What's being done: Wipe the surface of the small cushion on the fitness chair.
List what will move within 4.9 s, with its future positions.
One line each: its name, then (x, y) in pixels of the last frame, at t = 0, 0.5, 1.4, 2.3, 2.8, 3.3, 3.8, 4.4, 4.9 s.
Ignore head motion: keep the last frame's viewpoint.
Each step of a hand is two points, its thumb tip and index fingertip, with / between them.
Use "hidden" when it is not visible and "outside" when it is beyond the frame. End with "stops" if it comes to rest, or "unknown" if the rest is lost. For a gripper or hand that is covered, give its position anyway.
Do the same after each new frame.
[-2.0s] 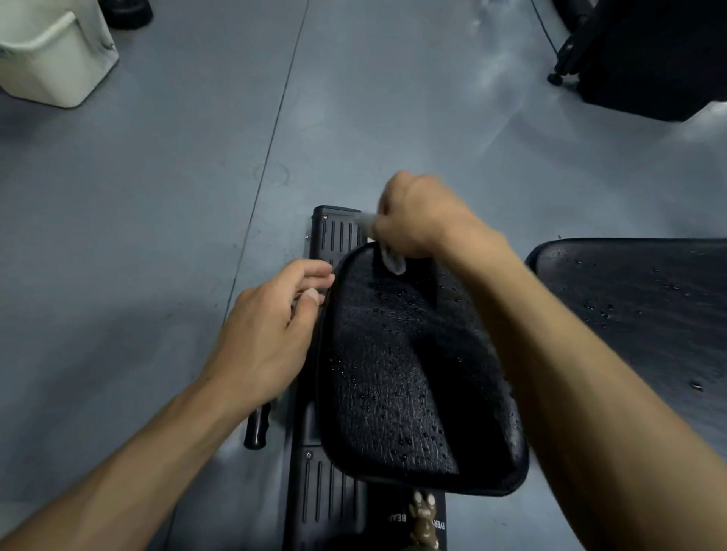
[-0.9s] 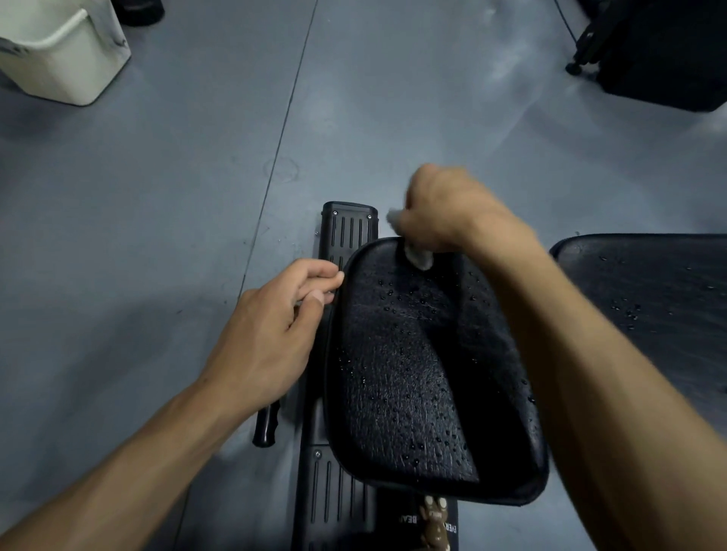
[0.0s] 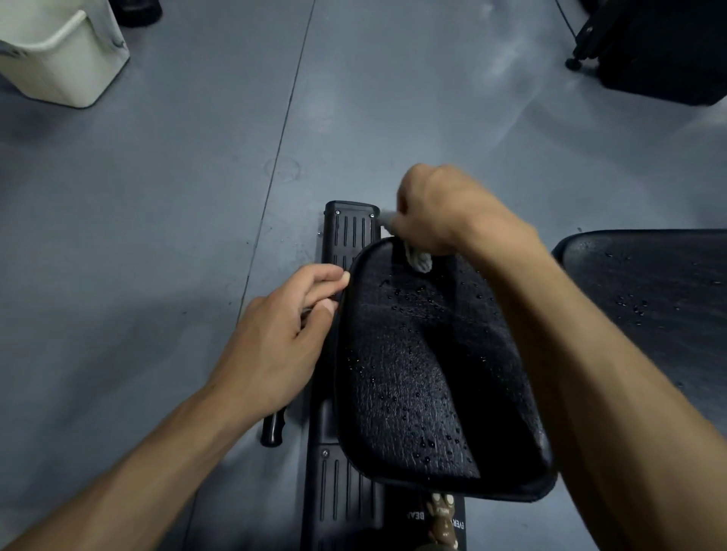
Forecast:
small grey cloth: (410, 247) (365, 254) (539, 224) (479, 227) (488, 244) (487, 235) (455, 217) (365, 222) (357, 221)
left hand: (326, 299)/(343, 275) (305, 293)/(323, 274) (336, 296)/(366, 282) (331, 297)/(360, 281) (330, 298)/(361, 283) (325, 293)/(357, 280) (325, 293)/(358, 277) (317, 294)/(354, 269) (316, 300)/(350, 271)
right hand: (384, 217)/(402, 210) (330, 240)/(350, 231) (546, 211)/(550, 225) (482, 219)/(493, 227) (488, 217)/(502, 219) (492, 209)/(509, 212) (464, 207)/(475, 209) (388, 238)/(382, 224) (378, 237)/(371, 221)

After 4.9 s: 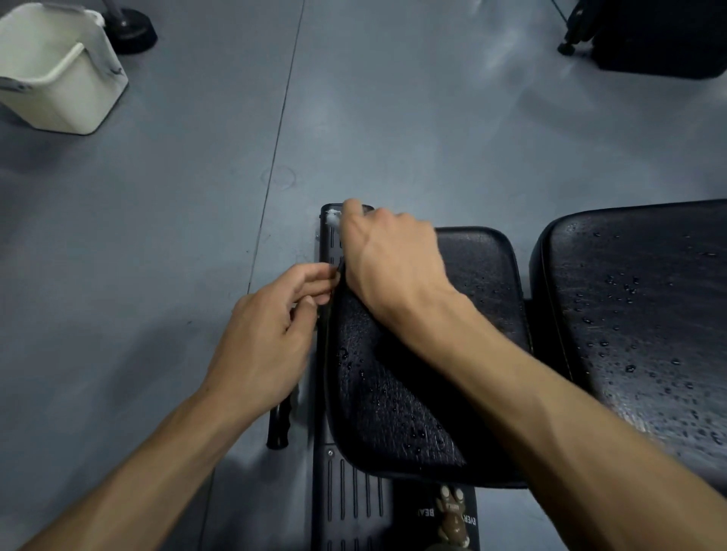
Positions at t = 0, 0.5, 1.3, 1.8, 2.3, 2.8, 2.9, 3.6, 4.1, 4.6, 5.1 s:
small grey cloth: (340, 219) (339, 224) (330, 277) (336, 256) (358, 249) (395, 237) (494, 159) (530, 218) (521, 232) (523, 250) (527, 299)
left hand: (304, 299)/(335, 269) (306, 299)/(335, 269) (248, 277)/(281, 251) (233, 287)/(274, 261) (222, 275)/(267, 241) (239, 267)/(291, 225) (272, 271)/(326, 234) (319, 264)/(372, 267) (277, 258)/(337, 266) (373, 232)/(422, 243) (352, 278)/(405, 287)
right hand: (361, 234)/(354, 218) (350, 227)/(356, 210) (299, 268)/(327, 257) (307, 261)/(328, 245) (307, 287)/(319, 275) (388, 226)/(402, 228) (494, 149)/(506, 161) (540, 227)/(540, 208) (533, 234)/(532, 223) (535, 259)/(552, 262) (548, 300)/(560, 314)

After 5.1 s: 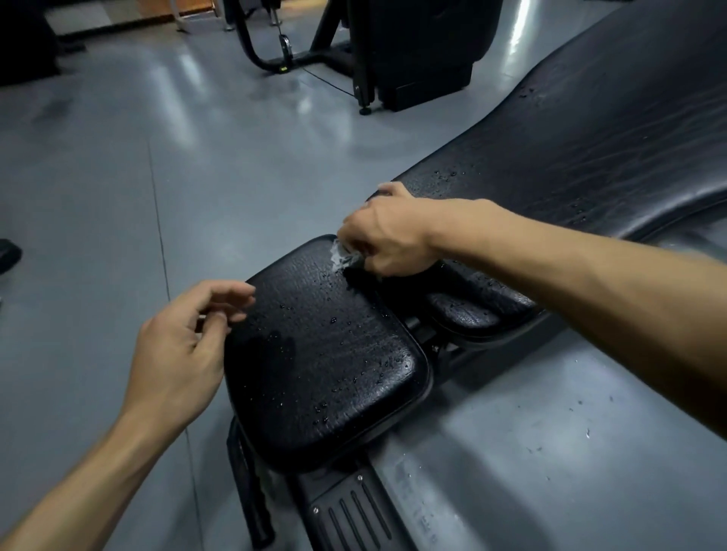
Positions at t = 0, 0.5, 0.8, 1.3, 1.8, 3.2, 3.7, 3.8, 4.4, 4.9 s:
small grey cloth: (346, 259) (373, 293) (409, 340) (441, 282) (329, 218) (318, 244) (295, 256) (275, 275) (237, 301) (239, 288)
left hand: (215, 318)/(252, 298) (215, 323)/(253, 301) (227, 327)/(265, 306) (231, 326)/(266, 307) (192, 331)/(221, 310) (201, 371)/(213, 338) (210, 369)/(218, 340) (210, 369)/(218, 342) (218, 367)/(216, 341) (220, 366)/(216, 348)
right hand: (365, 253)/(367, 255) (403, 292)/(396, 293) (445, 333)/(421, 338) (452, 273)/(459, 268) (317, 203)/(330, 202) (298, 225)/(321, 217) (275, 242)/(302, 221) (256, 261)/(274, 244) (222, 287)/(233, 272) (216, 277)/(238, 259)

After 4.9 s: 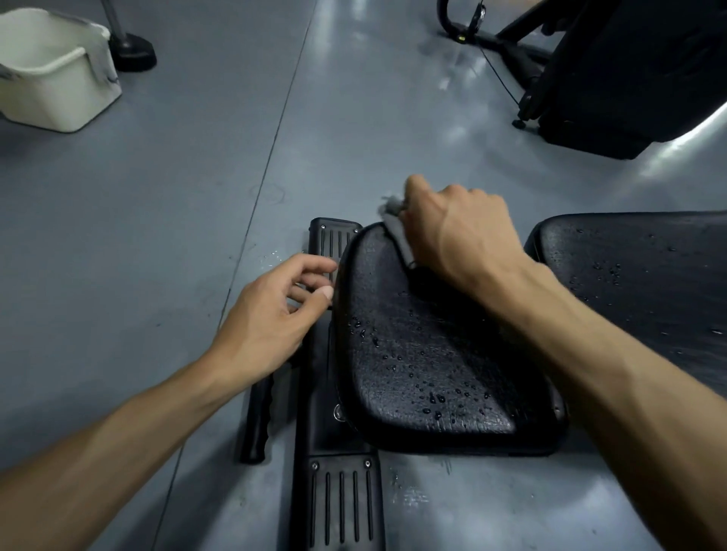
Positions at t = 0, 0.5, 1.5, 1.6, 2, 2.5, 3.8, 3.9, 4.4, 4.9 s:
small grey cloth: (396, 227) (377, 224) (321, 315) (329, 279) (329, 286) (326, 287) (329, 345) (331, 348) (324, 394) (611, 388)
left hand: (332, 288)/(337, 269) (325, 300)/(332, 296) (298, 288)/(311, 282) (297, 293)/(310, 288) (306, 298)/(321, 295) (300, 295)/(313, 302) (304, 290)/(322, 283) (302, 288)/(324, 278) (305, 289)/(327, 279) (328, 294)/(346, 281)
right hand: (387, 204)/(412, 199) (369, 200)/(396, 196) (287, 302)/(291, 296) (304, 263)/(316, 259) (308, 271)/(325, 257) (303, 280)/(333, 253) (326, 340)/(345, 316) (325, 345)/(344, 328) (330, 396)/(367, 396) (671, 382)/(623, 399)

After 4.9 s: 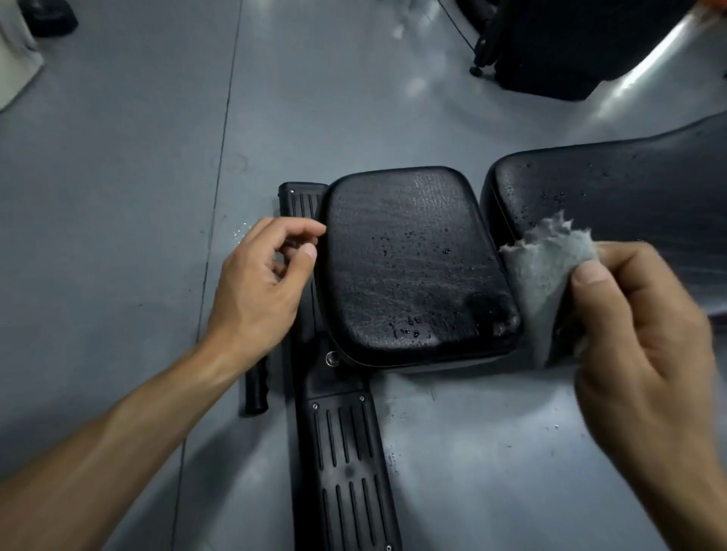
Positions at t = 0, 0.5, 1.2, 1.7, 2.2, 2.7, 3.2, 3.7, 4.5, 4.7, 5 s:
small grey cloth: (545, 278) (361, 309) (481, 306) (509, 302) (513, 309) (582, 209) (468, 142) (471, 187) (489, 217) (498, 240) (495, 225)
left hand: (307, 245)/(322, 231) (313, 247)/(330, 235) (318, 255)/(336, 241) (344, 263)/(358, 244) (351, 263)/(365, 246) (348, 250)/(362, 235) (336, 237)/(352, 220) (335, 239)/(350, 223) (337, 241)/(353, 226) stops
right hand: (586, 264)/(555, 286) (343, 314)/(376, 326) (466, 302)/(491, 324) (490, 298)/(510, 307) (493, 310)/(515, 313) (568, 207)/(572, 188) (472, 147)/(468, 140) (472, 191)/(469, 184) (491, 220)/(486, 210) (498, 245)/(496, 239) (487, 231)/(488, 219)

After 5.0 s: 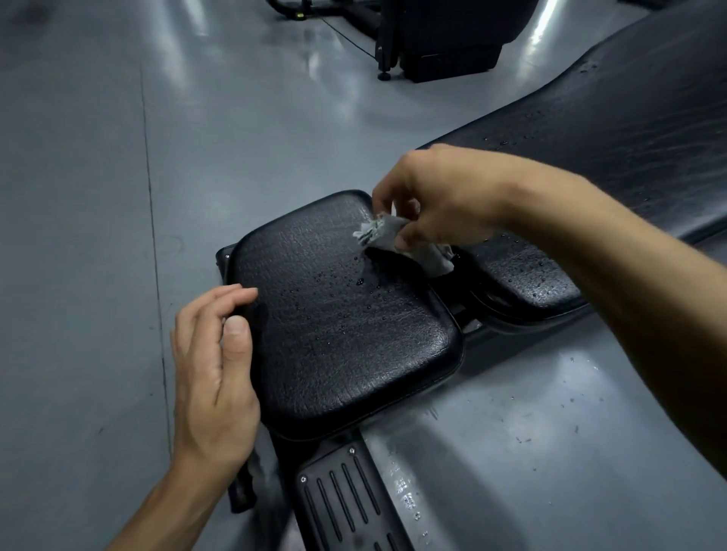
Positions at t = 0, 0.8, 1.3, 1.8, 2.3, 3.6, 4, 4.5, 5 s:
small grey cloth: (398, 239) (403, 269) (379, 230) (352, 226) (354, 243) (356, 249) (357, 268) (345, 230) (322, 231)
right hand: (393, 247)/(388, 235) (401, 272)/(408, 276) (390, 242)/(380, 233) (348, 230)/(338, 217) (359, 239)/(356, 238) (358, 245)/(349, 229) (360, 262)/(358, 258) (343, 223)/(338, 222) (320, 226)/(314, 224)

